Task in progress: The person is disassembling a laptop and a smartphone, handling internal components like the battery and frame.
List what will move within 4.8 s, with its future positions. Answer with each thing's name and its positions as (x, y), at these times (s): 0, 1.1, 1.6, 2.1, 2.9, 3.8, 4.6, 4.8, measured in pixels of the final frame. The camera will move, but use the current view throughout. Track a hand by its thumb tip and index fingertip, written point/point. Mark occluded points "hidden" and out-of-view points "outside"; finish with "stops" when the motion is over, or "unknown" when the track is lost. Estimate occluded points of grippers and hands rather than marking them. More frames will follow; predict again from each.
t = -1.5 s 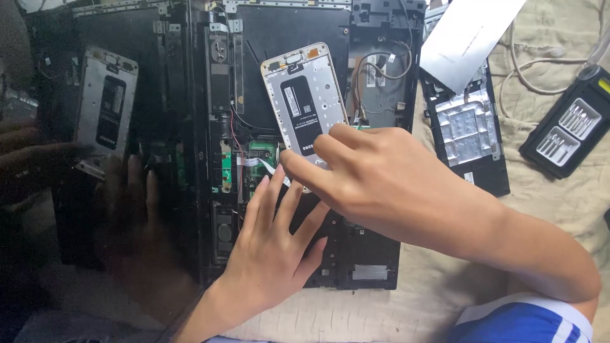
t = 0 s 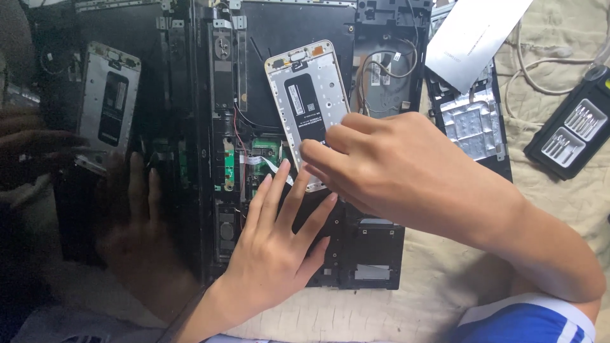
right hand: (315, 164)/(330, 155) (344, 182)/(297, 148) (325, 182)/(328, 171) (332, 164)/(336, 150) (342, 165)/(338, 152) (333, 163)/(336, 148) (349, 161)/(342, 154) (344, 161)/(334, 155)

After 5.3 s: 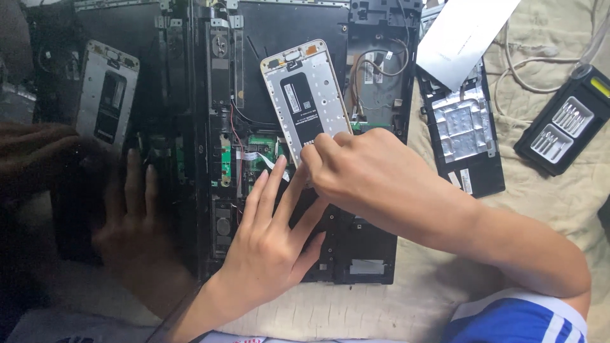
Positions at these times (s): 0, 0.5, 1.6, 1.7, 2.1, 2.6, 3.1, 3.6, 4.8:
right hand: (330, 170)/(329, 158) (334, 159)/(330, 154) (237, 45)/(225, 27) (236, 43)/(226, 30) (230, 41)/(230, 33) (220, 42)/(227, 33) (213, 46)/(230, 45) (212, 50)/(232, 50) (209, 52)/(232, 53)

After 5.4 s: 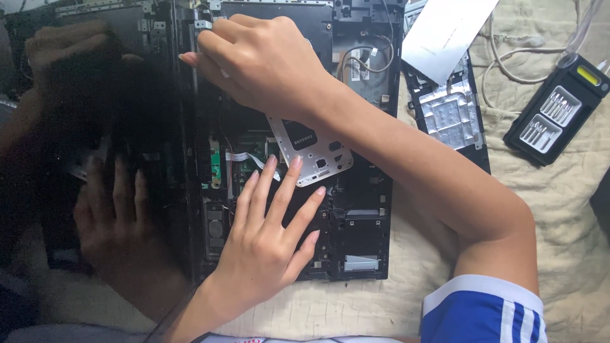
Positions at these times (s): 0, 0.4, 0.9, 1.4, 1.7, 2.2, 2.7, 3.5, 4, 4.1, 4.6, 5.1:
left hand: (315, 235)/(321, 191) (314, 235)/(320, 191) (314, 235)/(320, 191) (314, 236)/(320, 191) (314, 236)/(320, 192) (314, 236)/(320, 192) (312, 238)/(316, 192) (310, 234)/(313, 190) (309, 233)/(314, 191) (309, 233)/(314, 192) (308, 236)/(315, 193) (307, 235)/(311, 200)
right hand: (190, 50)/(216, 53) (189, 51)/(215, 53) (191, 53)/(214, 53) (190, 55)/(214, 55) (189, 54)/(215, 55) (191, 55)/(218, 56) (216, 61)/(286, 93) (300, 139)/(297, 127) (296, 154)/(289, 141) (297, 152)/(293, 141) (296, 155)/(297, 147) (293, 159)/(295, 151)

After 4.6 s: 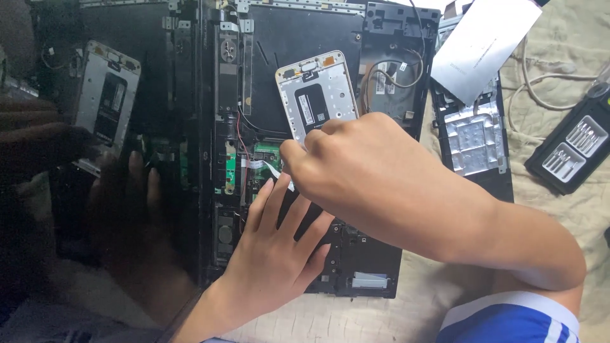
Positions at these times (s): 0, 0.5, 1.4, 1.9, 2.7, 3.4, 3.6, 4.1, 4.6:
right hand: (322, 170)/(324, 163) (319, 174)/(322, 167) (319, 170)/(318, 162) (324, 165)/(310, 152) (327, 168)/(310, 151) (325, 164)/(317, 154) (322, 166)/(319, 155) (325, 174)/(310, 154) (329, 173)/(314, 161)

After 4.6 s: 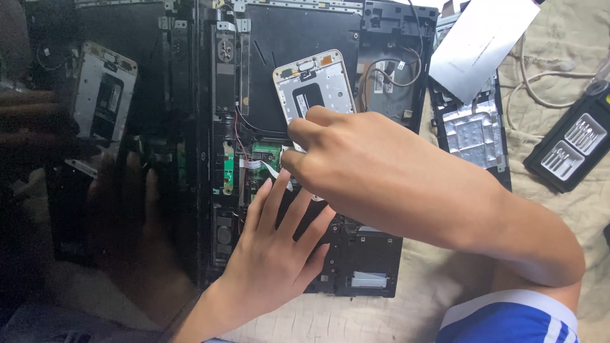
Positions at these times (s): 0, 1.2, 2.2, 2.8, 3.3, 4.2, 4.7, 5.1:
left hand: (322, 248)/(332, 205) (318, 246)/(327, 212) (323, 247)/(326, 220) (322, 246)/(328, 213) (322, 247)/(330, 211) (323, 248)/(328, 217) stops
right hand: (329, 173)/(313, 160) (305, 168)/(297, 159) (289, 173)/(249, 148) (298, 172)/(294, 162) (286, 183)/(274, 168) (294, 180)/(262, 154) (291, 182)/(272, 160) (299, 180)/(285, 166)

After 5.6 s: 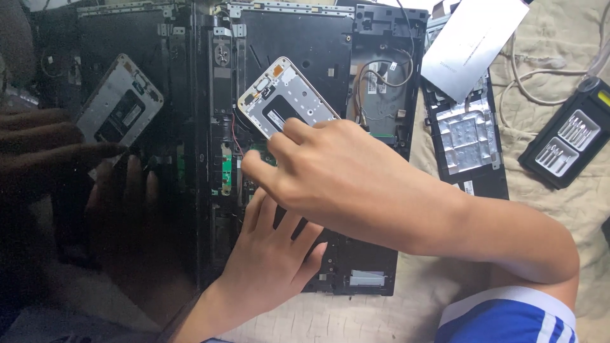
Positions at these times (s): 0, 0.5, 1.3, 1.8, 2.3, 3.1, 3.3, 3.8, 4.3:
small silver screwdriver: hidden hidden hidden hidden hidden hidden hidden (279, 150) (279, 169)
left hand: (316, 248)/(322, 218) (319, 249)/(324, 216) (319, 248)/(327, 210) (320, 248)/(327, 211) (319, 248)/(321, 219) (317, 248)/(324, 214) (319, 247)/(327, 207) stops
right hand: (289, 176)/(273, 159) (296, 183)/(266, 159) (282, 181)/(273, 165) (288, 181)/(275, 163) (302, 182)/(281, 162) (293, 180)/(278, 164) (305, 173)/(290, 158) (292, 158)/(307, 146) (306, 162)/(303, 150)

